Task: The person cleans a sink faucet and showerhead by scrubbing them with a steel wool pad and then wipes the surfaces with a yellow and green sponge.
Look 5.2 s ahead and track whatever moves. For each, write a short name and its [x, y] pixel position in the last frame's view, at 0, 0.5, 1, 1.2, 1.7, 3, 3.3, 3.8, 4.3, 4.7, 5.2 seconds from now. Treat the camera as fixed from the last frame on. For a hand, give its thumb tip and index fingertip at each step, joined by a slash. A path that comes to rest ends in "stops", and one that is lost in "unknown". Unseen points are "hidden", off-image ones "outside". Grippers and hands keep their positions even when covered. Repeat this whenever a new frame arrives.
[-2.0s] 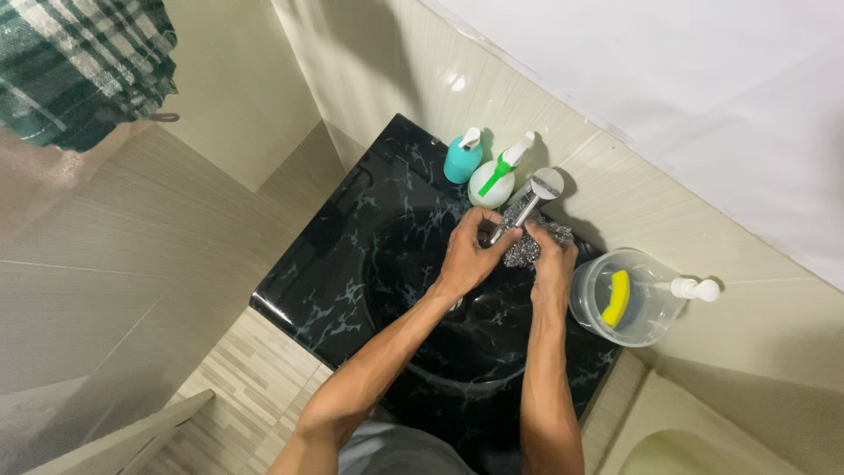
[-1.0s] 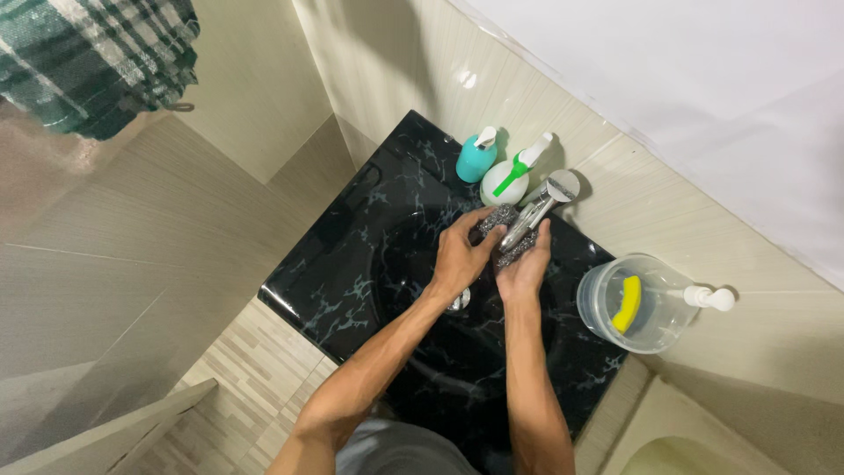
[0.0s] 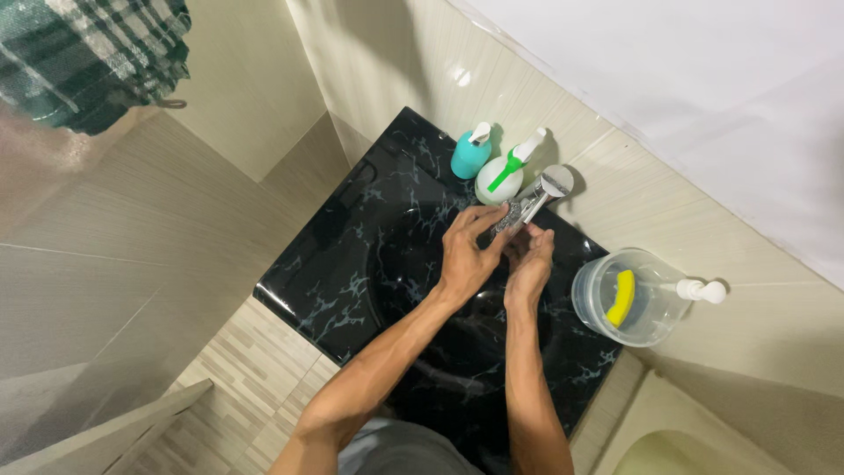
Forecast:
steel wool pad: [510, 222] [501, 229] [531, 241] [529, 245] [478, 228] [459, 213] [428, 215] [485, 233] [465, 238] [451, 230] [502, 258]
left hand: [508, 230]/[505, 206] [501, 237]/[495, 218] [498, 245]/[492, 227] [503, 246]/[491, 220] [464, 233]/[466, 212] [439, 226]/[444, 205] [410, 217]/[414, 198] [463, 239]/[468, 224] [444, 245]/[448, 231] [431, 240]/[434, 222] [481, 259]/[488, 245]
right hand: [553, 234]/[521, 223] [549, 240]/[522, 231] [525, 255]/[550, 237] [519, 260]/[547, 231] [477, 252]/[492, 224] [466, 235]/[477, 211] [426, 243]/[443, 208] [475, 249]/[499, 227] [459, 253]/[477, 229] [447, 247]/[461, 221] [496, 269]/[513, 256]

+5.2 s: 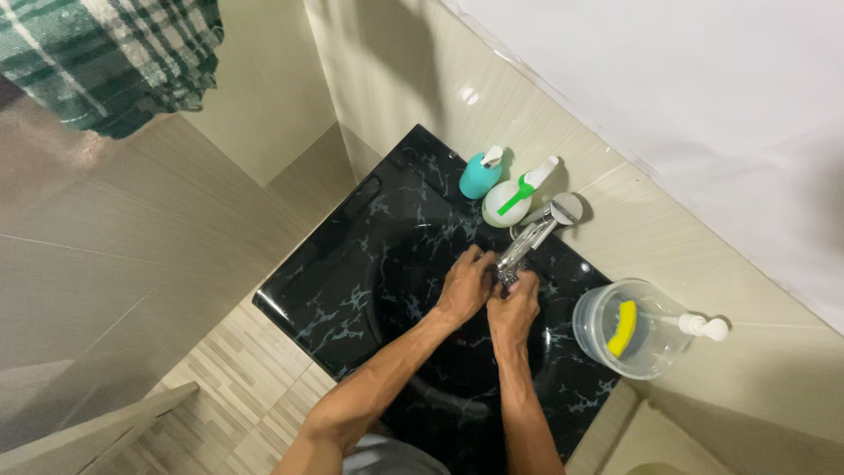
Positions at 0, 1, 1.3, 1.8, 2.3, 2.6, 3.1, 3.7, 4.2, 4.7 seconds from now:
steel wool pad: [506, 274] [519, 301] [486, 275] [465, 257] [491, 296] [448, 271] [468, 278] [474, 277] [444, 272] [473, 279]
left hand: [485, 275]/[494, 261] [501, 301]/[512, 287] [482, 284]/[484, 262] [444, 265]/[454, 252] [468, 299]/[480, 288] [440, 279]/[442, 259] [464, 293]/[464, 272] [466, 286]/[470, 270] [434, 279]/[436, 264] [461, 293]/[461, 274]
right hand: [499, 285]/[517, 273] [513, 313]/[527, 308] [487, 285]/[495, 272] [460, 271]/[470, 256] [484, 314]/[494, 300] [448, 282]/[459, 260] [471, 292]/[476, 273] [468, 292]/[482, 275] [440, 288]/[452, 264] [469, 297]/[478, 276]

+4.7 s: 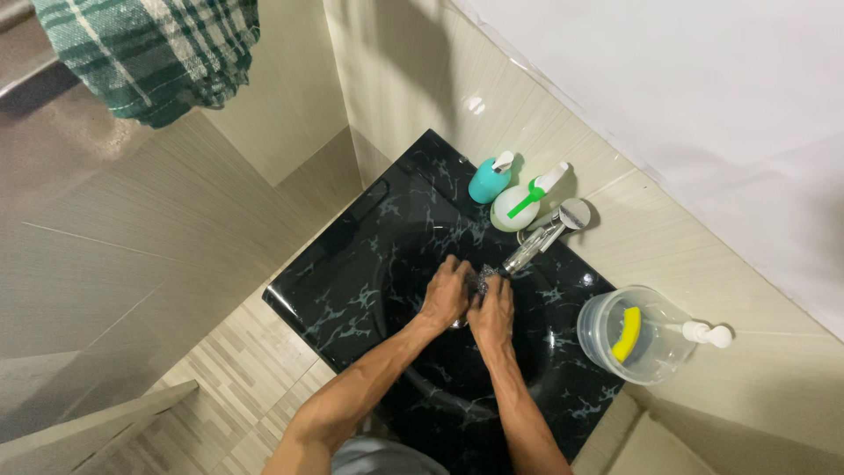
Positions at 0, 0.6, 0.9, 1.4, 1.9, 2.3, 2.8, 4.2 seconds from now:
steel wool pad: [481, 280] [448, 265] [488, 282] [459, 259] [484, 266] [492, 264] [458, 242] [505, 270]
left hand: [468, 293]/[469, 274] [431, 272]/[435, 255] [476, 287]/[482, 272] [443, 266]/[449, 252] [470, 271]/[476, 258] [473, 269]/[480, 253] [440, 252]/[447, 237] [488, 272]/[499, 251]
right hand: [476, 297]/[486, 277] [457, 263]/[447, 260] [488, 294]/[501, 270] [478, 259]/[465, 255] [481, 278]/[495, 260] [483, 281]/[498, 262] [454, 265]/[468, 245] [503, 280]/[517, 264]

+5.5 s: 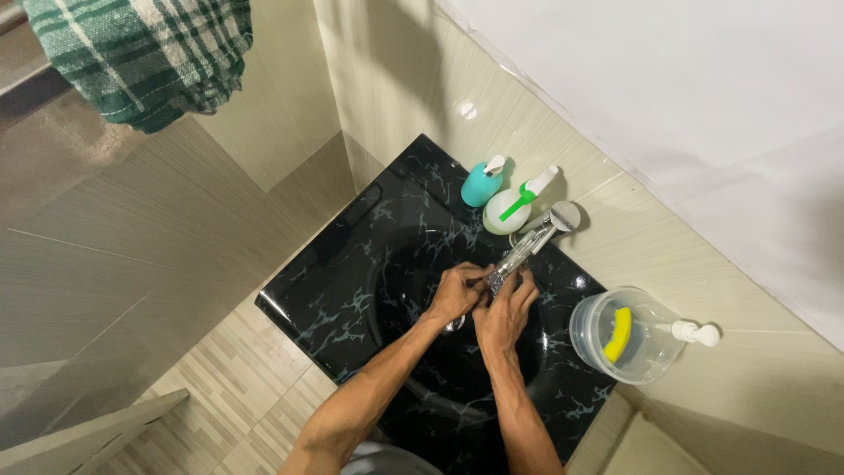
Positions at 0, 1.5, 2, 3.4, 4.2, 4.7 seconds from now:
steel wool pad: [497, 281] [454, 250] [490, 260] [458, 236] [519, 284] [521, 269]
left hand: [484, 282]/[490, 265] [423, 224]/[423, 221] [421, 220]/[422, 218] [417, 208]/[418, 206] [419, 209]/[419, 206] [424, 212]/[425, 209]
right hand: [486, 294]/[510, 268] [443, 269]/[471, 239] [479, 277]/[509, 248] [454, 256]/[478, 219] [506, 303]/[545, 280] [507, 286]/[543, 256]

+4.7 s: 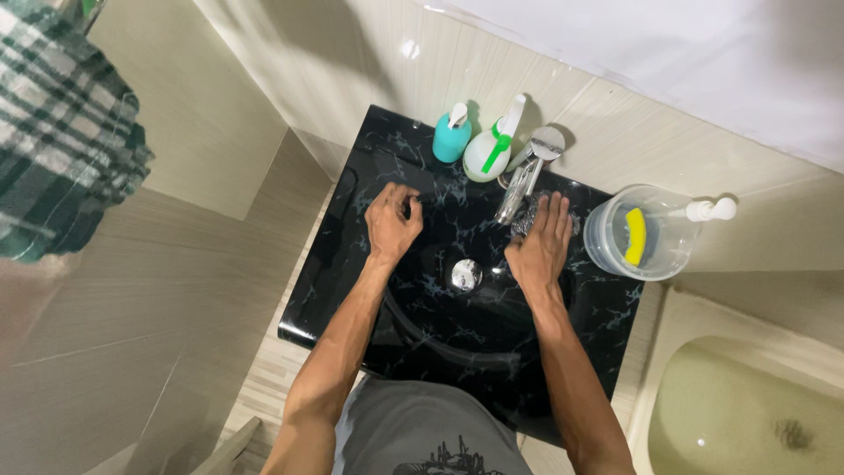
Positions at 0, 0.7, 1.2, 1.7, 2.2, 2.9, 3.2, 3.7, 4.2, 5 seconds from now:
steel wool pad: [530, 218] [531, 207] [467, 210] [423, 204] [395, 163] [378, 114] [380, 134] [425, 193] [481, 248] [568, 165]
left hand: [414, 200]/[414, 196] [415, 200]/[415, 197] [414, 197]/[414, 194] [392, 189]/[394, 178] [391, 200]/[392, 152] [391, 153]/[368, 111] [388, 172]/[371, 130] [416, 224]/[414, 178] [480, 268]/[481, 213] [511, 209]/[514, 175]
right hand: [522, 239]/[548, 197] [509, 221]/[539, 182] [468, 235]/[471, 193] [422, 225]/[415, 181] [405, 170]/[402, 135] [388, 126]/[389, 103] [383, 144]/[388, 119] [427, 215]/[426, 176] [481, 257]/[490, 223] [555, 165]/[558, 145]

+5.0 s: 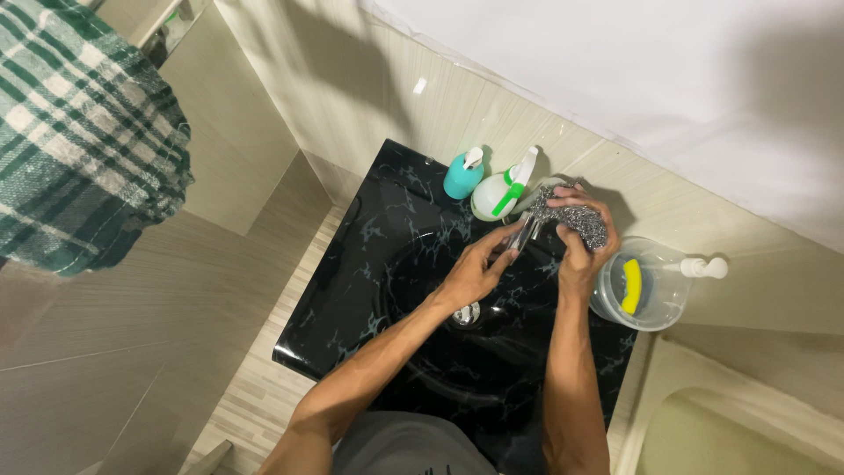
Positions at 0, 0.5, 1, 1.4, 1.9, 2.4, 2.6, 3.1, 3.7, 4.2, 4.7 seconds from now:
steel wool pad: [574, 218] [580, 193] [570, 213] [591, 208] [585, 204] [550, 236] [541, 251] [539, 254] [514, 262] [510, 261] [529, 265]
left hand: [516, 253]/[521, 220] [520, 256]/[527, 222] [521, 255]/[527, 222] [522, 255]/[528, 222] [521, 255]/[527, 223] [518, 257]/[520, 234] [515, 259]/[519, 237] [512, 256]/[507, 225] [483, 233]/[495, 229] [481, 231]/[494, 232] [489, 236]/[492, 225]
right hand: [561, 216]/[566, 199] [567, 207]/[578, 183] [556, 221]/[555, 196] [578, 215]/[579, 189] [571, 214]/[575, 189] [536, 234]/[543, 212] [531, 249]/[536, 227] [527, 243]/[544, 227] [505, 264]/[510, 239] [501, 258]/[515, 236] [518, 254]/[528, 242]

